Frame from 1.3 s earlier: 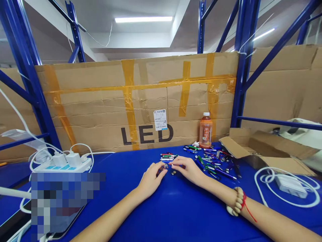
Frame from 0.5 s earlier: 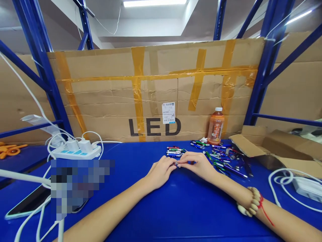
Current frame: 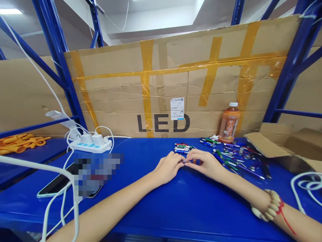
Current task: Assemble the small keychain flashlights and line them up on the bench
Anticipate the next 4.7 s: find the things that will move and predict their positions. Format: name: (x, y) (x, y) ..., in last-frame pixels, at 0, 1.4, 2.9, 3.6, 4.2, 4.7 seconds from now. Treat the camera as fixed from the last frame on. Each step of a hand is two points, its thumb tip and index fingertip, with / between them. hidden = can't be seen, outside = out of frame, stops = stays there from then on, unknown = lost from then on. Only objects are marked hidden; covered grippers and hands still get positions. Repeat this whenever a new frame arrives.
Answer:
right hand: (186, 163)/(185, 163) (190, 163)/(187, 164) (187, 165)/(181, 154) (187, 165)/(181, 160) (188, 167)/(183, 157) (189, 165)/(188, 165)

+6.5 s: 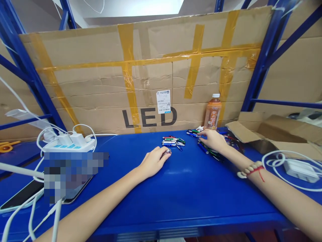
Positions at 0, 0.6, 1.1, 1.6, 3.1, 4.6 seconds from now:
right hand: (200, 136)/(197, 133) (199, 141)/(196, 140) (197, 139)/(195, 136) (182, 149)/(180, 149) (177, 155)/(177, 155) (176, 155)/(177, 153)

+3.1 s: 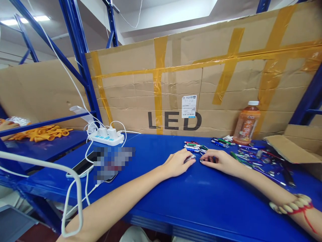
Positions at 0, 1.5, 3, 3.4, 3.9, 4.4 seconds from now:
blue flashlight body: (192, 157) (191, 159) (186, 155) (186, 155) (187, 156) (184, 153)
blue end cap with carabiner: (202, 160) (202, 158) hidden hidden hidden (190, 150)
left hand: (196, 160)/(193, 161) (195, 161)/(193, 163) (192, 154)/(191, 157) (192, 155)/(190, 157) (192, 156)/(191, 158) (189, 153)/(188, 155)
right hand: (202, 162)/(201, 162) (201, 161)/(201, 160) (186, 166)/(184, 165) (186, 167)/(185, 165) (186, 166)/(187, 165) (187, 152)/(184, 152)

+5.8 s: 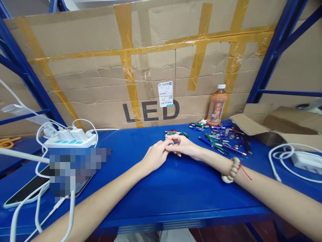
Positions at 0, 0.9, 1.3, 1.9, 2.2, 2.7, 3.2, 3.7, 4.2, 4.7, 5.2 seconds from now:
left hand: (168, 149)/(175, 147) (165, 150)/(169, 147) (164, 150)/(168, 147) (165, 150)/(168, 147) (164, 151)/(168, 147) (163, 152)/(169, 147) (163, 152)/(169, 149) (163, 151)/(169, 148) (164, 141)/(166, 140) (166, 139)/(169, 143) (166, 139)/(169, 137)
right hand: (165, 148)/(165, 145) (165, 147)/(165, 148) (164, 148)/(164, 148) (165, 148)/(165, 150) (165, 148)/(164, 150) (165, 149)/(166, 151) (165, 150)/(166, 152) (165, 149)/(166, 151) (168, 136)/(169, 137) (167, 136)/(167, 138) (168, 137)/(167, 139)

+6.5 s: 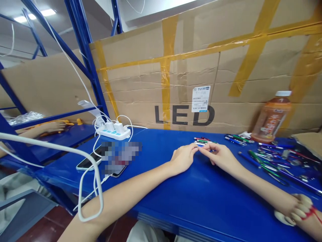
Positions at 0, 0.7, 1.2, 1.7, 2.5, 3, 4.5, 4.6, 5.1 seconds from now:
silver flashlight body: hidden hidden hidden hidden hidden hidden (203, 144) (203, 145) (206, 151)
left hand: (196, 148)/(201, 150) (198, 148)/(200, 152) (200, 148)/(200, 152) (200, 148)/(200, 152) (201, 149)/(201, 151) (201, 149)/(202, 151) (201, 146)/(203, 149) (204, 147)/(206, 150) (205, 150)/(208, 154)
right hand: (197, 149)/(202, 154) (203, 146)/(206, 149) unknown

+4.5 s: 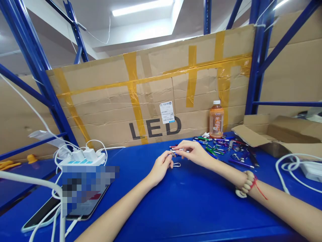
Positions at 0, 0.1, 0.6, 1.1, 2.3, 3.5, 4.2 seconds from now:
silver flashlight body: (174, 153) (174, 154) (177, 158) (179, 162) (175, 158) (179, 163) (177, 163)
left hand: (173, 154)/(176, 157) (174, 155)/(178, 158) (176, 158)/(181, 161) (178, 163)/(183, 166) (175, 160)/(180, 156) (176, 163)/(180, 167) (175, 163)/(178, 167)
right hand: (176, 153)/(173, 152) (176, 155)/(173, 154) (178, 160)/(178, 159) (179, 165)/(180, 163) (174, 156)/(181, 161) (181, 162)/(181, 164) (178, 163)/(183, 165)

